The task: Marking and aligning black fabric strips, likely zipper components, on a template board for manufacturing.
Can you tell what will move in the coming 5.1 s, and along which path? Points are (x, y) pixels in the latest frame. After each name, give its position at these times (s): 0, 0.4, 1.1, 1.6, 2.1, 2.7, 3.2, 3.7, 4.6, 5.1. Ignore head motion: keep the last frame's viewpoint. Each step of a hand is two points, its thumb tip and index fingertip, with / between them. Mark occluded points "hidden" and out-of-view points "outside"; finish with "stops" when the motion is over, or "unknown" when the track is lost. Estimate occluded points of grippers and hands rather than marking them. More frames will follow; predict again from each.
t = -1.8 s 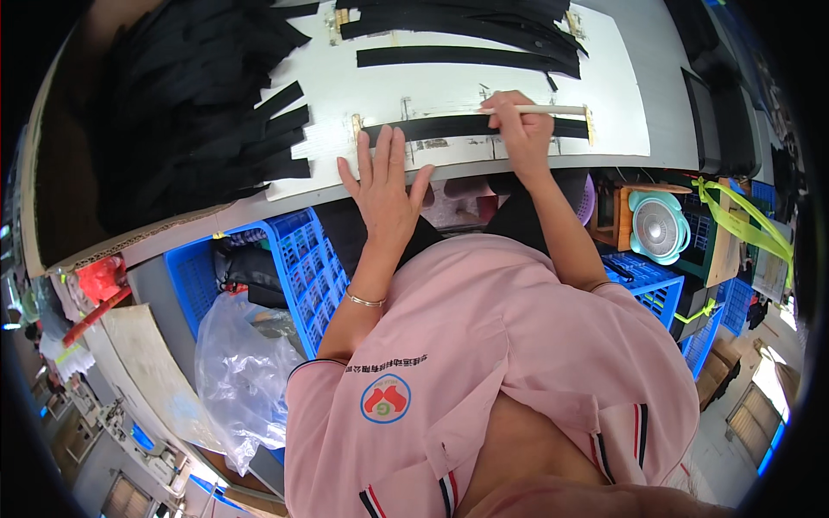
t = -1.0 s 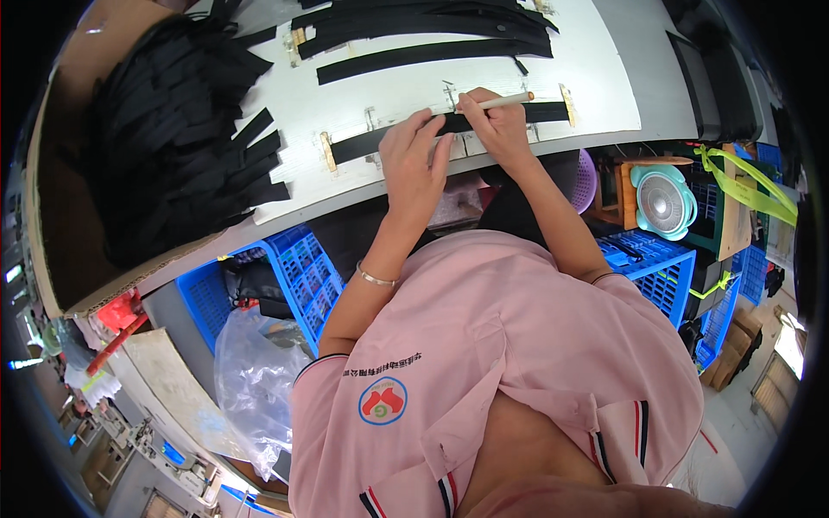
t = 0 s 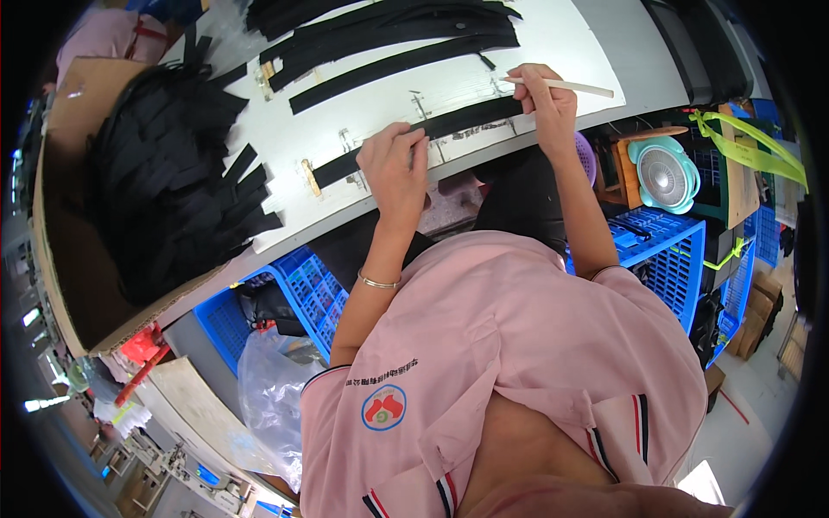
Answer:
white marking pen: (560, 84) (550, 92) (542, 94) (540, 93) (568, 95) (564, 91) (558, 119) (559, 149) (480, 111) (401, 119)
black fabric strip: (434, 127) (438, 124) (422, 132) (418, 133) (418, 88) (406, 66) stops
black fabric strip: hidden hidden hidden hidden hidden (209, 217) (332, 157) (425, 116) (417, 126) (427, 123)
left hand: (424, 143)/(420, 136) (459, 130)/(456, 121) (491, 118)/(490, 109) (491, 117)/(490, 107) (476, 104)/(468, 81) (273, 179)/(260, 165) (448, 105)/(447, 97) (426, 141)/(423, 121) (380, 177)/(352, 157) (383, 175)/(356, 155)
right hand: (521, 76)/(508, 83) (515, 86)/(511, 94) (507, 92)/(505, 95) (509, 99)/(506, 105) (537, 87)/(529, 92) (532, 83)/(526, 90) (518, 92)/(508, 80) (538, 117)/(538, 92) (436, 109)/(424, 107) (365, 134)/(364, 132)

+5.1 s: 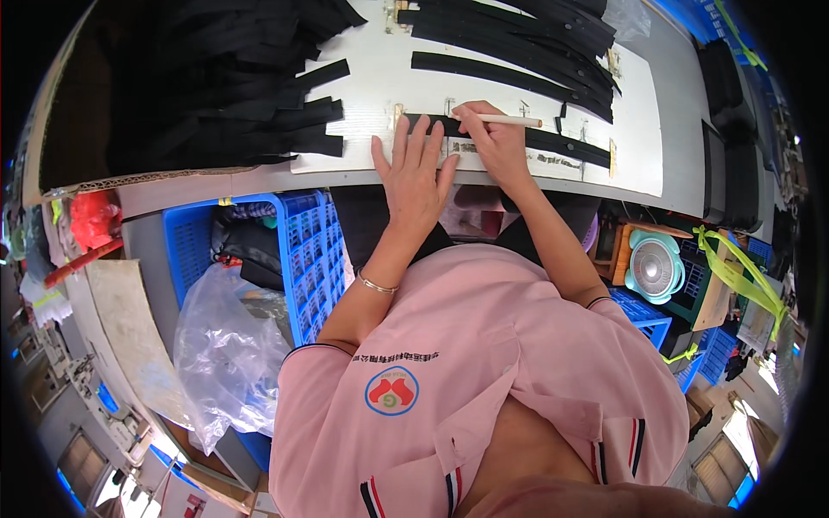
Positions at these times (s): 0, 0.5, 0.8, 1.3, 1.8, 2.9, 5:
white marking pen: (499, 119) (496, 121) (493, 121) (564, 137) (560, 136) (615, 150) (631, 153)
left hand: (452, 159)/(440, 128) (452, 160)/(438, 129) (451, 160)/(437, 130) (444, 161)/(433, 131) (510, 147)/(509, 134) (515, 147)/(517, 138) unknown
right hand: (461, 114)/(456, 112) (460, 121)/(453, 126) (460, 122)/(452, 129) (537, 122)/(525, 125) (532, 121)/(524, 128) (594, 135)/(580, 138) (622, 130)/(606, 117)

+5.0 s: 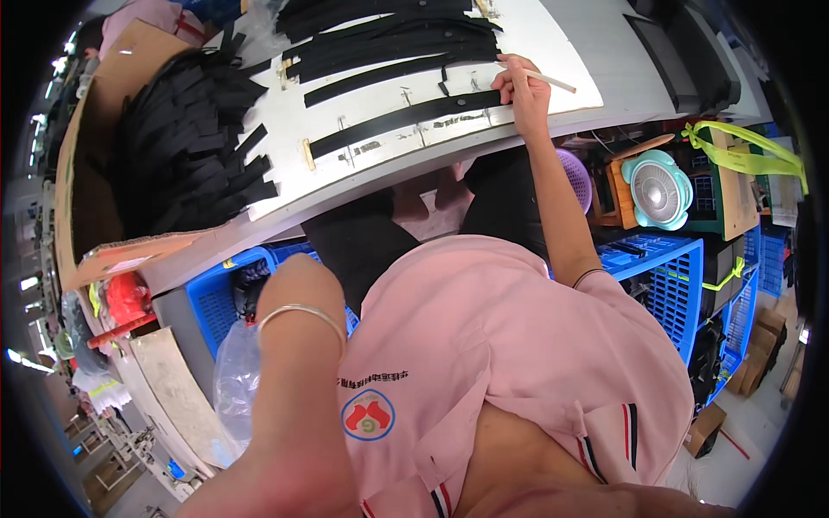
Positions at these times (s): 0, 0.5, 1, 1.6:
white marking pen: (539, 76) (528, 75) (536, 123) (518, 152)
black fabric strip: (407, 117) (407, 117) (407, 117) (424, 116)
right hand: (513, 60)/(497, 58) (494, 62)/(489, 64) (513, 93)/(513, 81) (503, 131)/(505, 106)

